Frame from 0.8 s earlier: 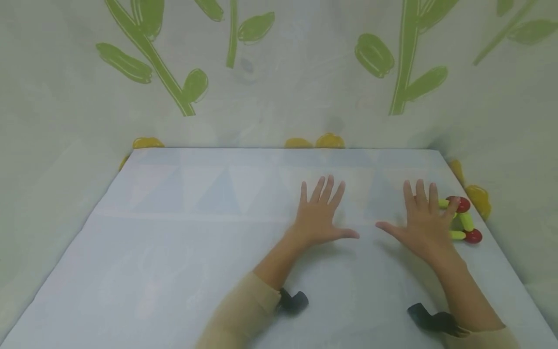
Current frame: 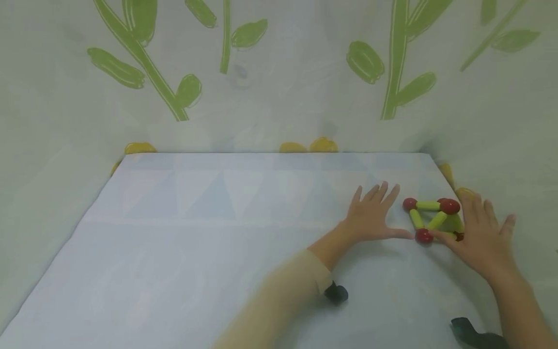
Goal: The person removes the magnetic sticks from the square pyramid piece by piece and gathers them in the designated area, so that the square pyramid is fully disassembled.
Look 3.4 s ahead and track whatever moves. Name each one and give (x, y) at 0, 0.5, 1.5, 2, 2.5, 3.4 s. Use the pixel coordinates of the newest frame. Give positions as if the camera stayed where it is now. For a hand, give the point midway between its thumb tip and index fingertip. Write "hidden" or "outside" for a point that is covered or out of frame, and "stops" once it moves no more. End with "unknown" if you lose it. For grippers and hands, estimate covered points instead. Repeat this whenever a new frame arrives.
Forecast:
red and green magnetic frame: (437, 220) (436, 219) (414, 218) (400, 219) (383, 217) (348, 215)
red magnetic ball: (451, 207) (451, 206) (429, 205) (413, 205) (393, 202) (355, 200)
lime green magnetic stick: (438, 221) (437, 222) (415, 219) (398, 218) (380, 217) (344, 215)
lime green magnetic stick: (457, 223) (456, 222) (434, 222) (418, 222) (400, 220) (363, 216)
left hand: (405, 209) (429, 230) (405, 233) (388, 231) (371, 229) (335, 228)
right hand: (444, 211) (457, 226) (438, 236) (421, 235) (404, 231) (367, 227)

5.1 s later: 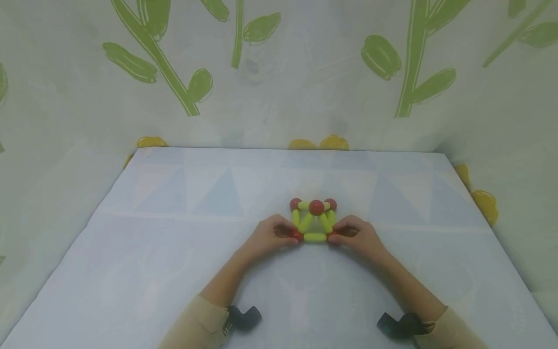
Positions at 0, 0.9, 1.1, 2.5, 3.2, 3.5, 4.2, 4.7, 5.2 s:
red and green magnetic frame: (315, 221) (315, 222) (315, 223) (319, 230) (318, 228) (319, 228) (325, 226) stops
red magnetic ball: (316, 207) (318, 207) (319, 207) (321, 215) (321, 214) (322, 214) (331, 203) stops
lime green magnetic stick: (305, 206) (305, 206) (306, 206) hidden (312, 208) (312, 209) (319, 205) stops
lime green magnetic stick: (326, 223) (328, 228) (328, 227) (324, 242) (333, 239) (334, 240) (345, 236) stops
left hand: (296, 236) (308, 224) (308, 225) (304, 224) (305, 227) (306, 228) (305, 235) (307, 216) (332, 203)
right hand: (328, 234) (312, 208) (313, 209) (317, 218) (317, 216) (318, 216) (330, 202) (336, 207) (336, 208)

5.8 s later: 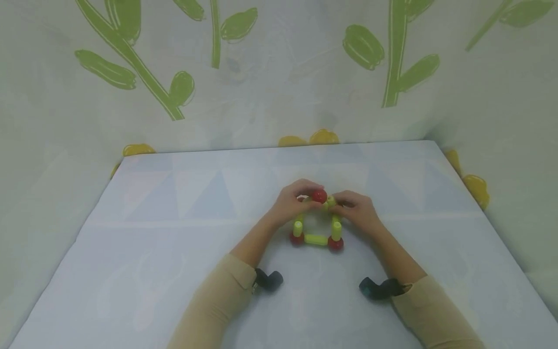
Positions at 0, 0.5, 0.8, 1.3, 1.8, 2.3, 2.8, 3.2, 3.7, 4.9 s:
red magnetic ball: (319, 196) (305, 185) (302, 181) (295, 173) (271, 170) (260, 174) stops
left hand: (321, 195) (307, 183) (307, 183) (301, 174) (273, 167) (261, 171) (260, 166) (261, 165) (256, 166) (293, 180)

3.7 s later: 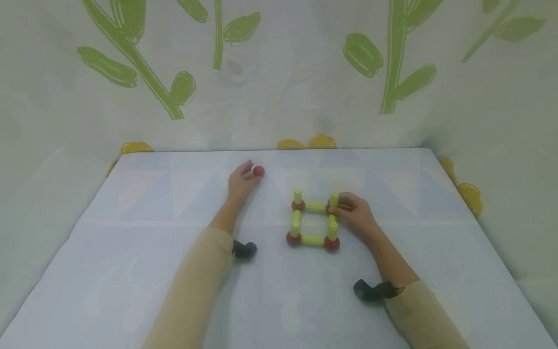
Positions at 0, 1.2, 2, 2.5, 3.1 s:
lime green magnetic stick: (297, 196) (297, 196) (300, 196) (290, 186) (273, 186)
left hand: (255, 168) (291, 183) (303, 199) (291, 184) (275, 186)

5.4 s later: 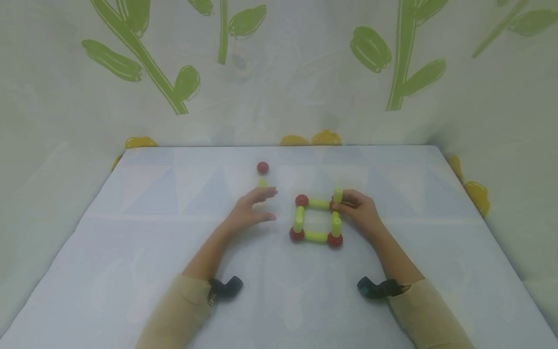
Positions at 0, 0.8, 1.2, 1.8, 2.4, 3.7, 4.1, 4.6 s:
lime green magnetic stick: (298, 225) (299, 226) (299, 223) (293, 208) (269, 200) (241, 187) stops
left hand: (274, 202) (303, 234) (303, 232) (295, 210) (270, 201) (239, 187) (238, 185) (242, 182)

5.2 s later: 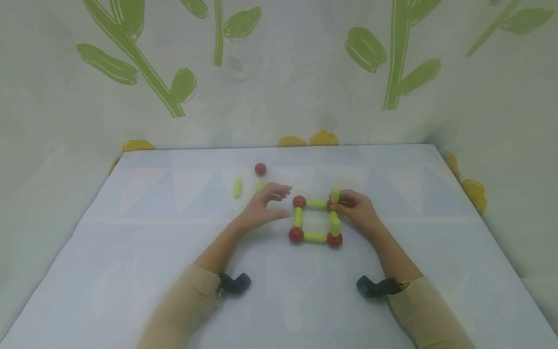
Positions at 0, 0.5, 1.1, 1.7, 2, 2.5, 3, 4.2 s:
lime green magnetic stick: (336, 227) (336, 227) (336, 226) (330, 213) (322, 209) (295, 198) (258, 187) (216, 187)
left hand: (288, 200) (333, 219) (341, 231) (333, 212) (325, 210) (296, 200) (257, 188) (213, 187)

